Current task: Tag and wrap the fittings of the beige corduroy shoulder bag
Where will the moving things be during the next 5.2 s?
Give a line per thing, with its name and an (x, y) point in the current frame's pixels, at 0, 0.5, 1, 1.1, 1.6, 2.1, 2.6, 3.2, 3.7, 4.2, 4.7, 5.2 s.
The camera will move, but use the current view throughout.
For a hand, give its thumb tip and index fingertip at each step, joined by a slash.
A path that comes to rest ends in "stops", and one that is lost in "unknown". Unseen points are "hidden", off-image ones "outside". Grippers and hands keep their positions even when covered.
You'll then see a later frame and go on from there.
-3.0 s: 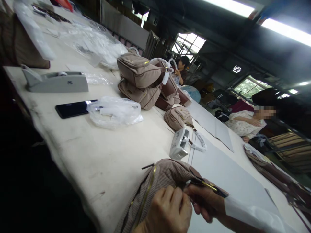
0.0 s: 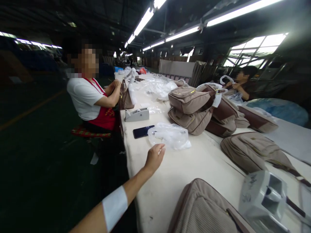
beige corduroy shoulder bag: (202, 217) (202, 217) (202, 217) outside outside outside outside outside outside outside outside outside
small white protective sleeve: hidden hidden (209, 176) (231, 190) (222, 207) (216, 203) (215, 203) (208, 201) (211, 203) (211, 206) (218, 213) (223, 214)
left hand: (164, 150)/(166, 147) (168, 133)/(166, 133) (211, 176)/(210, 177) (230, 194)/(229, 196) (224, 203)/(221, 205) (218, 199)/(215, 202) (216, 200)/(214, 204) (210, 198)/(207, 198) (210, 201)/(211, 200) (211, 204)/(213, 206) (229, 216)/(229, 218) (235, 216)/(224, 212)

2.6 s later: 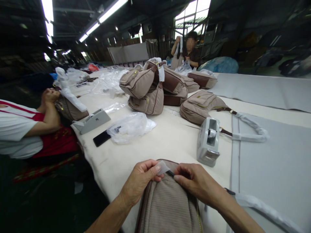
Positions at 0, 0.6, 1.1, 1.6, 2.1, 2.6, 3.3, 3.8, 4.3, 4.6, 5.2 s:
beige corduroy shoulder bag: (170, 207) (169, 208) (170, 211) (169, 212) (168, 213) (170, 213) (167, 212) stops
small white protective sleeve: (162, 168) (157, 170) (159, 171) (158, 174) (164, 175) (168, 173) (166, 174) (163, 171) (164, 165) (166, 165) (164, 167)
left hand: (161, 166)/(164, 169) (157, 167)/(159, 168) (156, 171)/(161, 167) (157, 172)/(161, 172) (169, 173)/(173, 174) (175, 170)/(171, 170) (172, 170)/(168, 175) (167, 166)/(163, 165) (171, 165)/(167, 169) (172, 167)/(171, 170) (166, 170)/(165, 173)
right hand: (176, 176)/(176, 181) (174, 172)/(171, 175) (176, 178)/(172, 177) (174, 178)/(173, 177) (175, 181)/(171, 177) (177, 173)/(175, 179) (174, 170)/(172, 174) (171, 179)/(171, 170) (174, 169)/(170, 171) (174, 169)/(174, 176) (170, 172)/(171, 176)

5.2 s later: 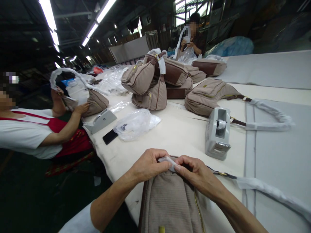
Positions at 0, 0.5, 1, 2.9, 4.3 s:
beige corduroy shoulder bag: (171, 206) (169, 205) (168, 205) (173, 193) (167, 204)
small white protective sleeve: (168, 162) (166, 162) (164, 165) (165, 173) hidden
piece of clear tape: hidden hidden hidden (221, 146) (170, 174)
left hand: (171, 165)/(169, 168) (168, 166)/(168, 167) (165, 167)/(169, 169) (165, 172)/(164, 180) (166, 190)/(171, 182)
right hand: (174, 167)/(176, 171) (171, 167)/(176, 172) (173, 169)/(170, 172) (226, 145)/(235, 150) (169, 175)/(173, 177)

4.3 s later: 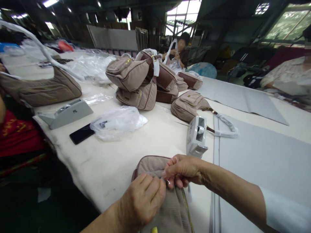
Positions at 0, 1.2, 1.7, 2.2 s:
beige corduroy shoulder bag: (163, 206) (163, 223) (161, 227) (158, 223)
small white protective sleeve: hidden (161, 180) (158, 175) (149, 176)
left hand: (162, 191)/(166, 183) (159, 179)/(159, 184) (158, 171)/(151, 177) (157, 168)/(152, 177)
right hand: (163, 176)/(168, 178) (160, 184)/(170, 175) (159, 178)/(157, 176) (160, 175)/(158, 177)

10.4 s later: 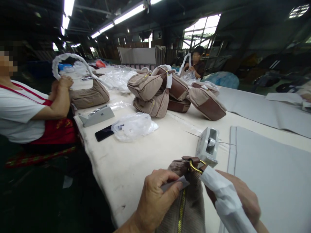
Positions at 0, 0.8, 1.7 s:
beige corduroy shoulder bag: (185, 204) outside outside
small white protective sleeve: (176, 185) (184, 212) (191, 227)
left hand: (181, 183)/(181, 184) (189, 203)/(182, 202) (196, 202)/(189, 205)
right hand: (202, 177)/(208, 177) (195, 182)/(192, 168) (202, 206)/(206, 186)

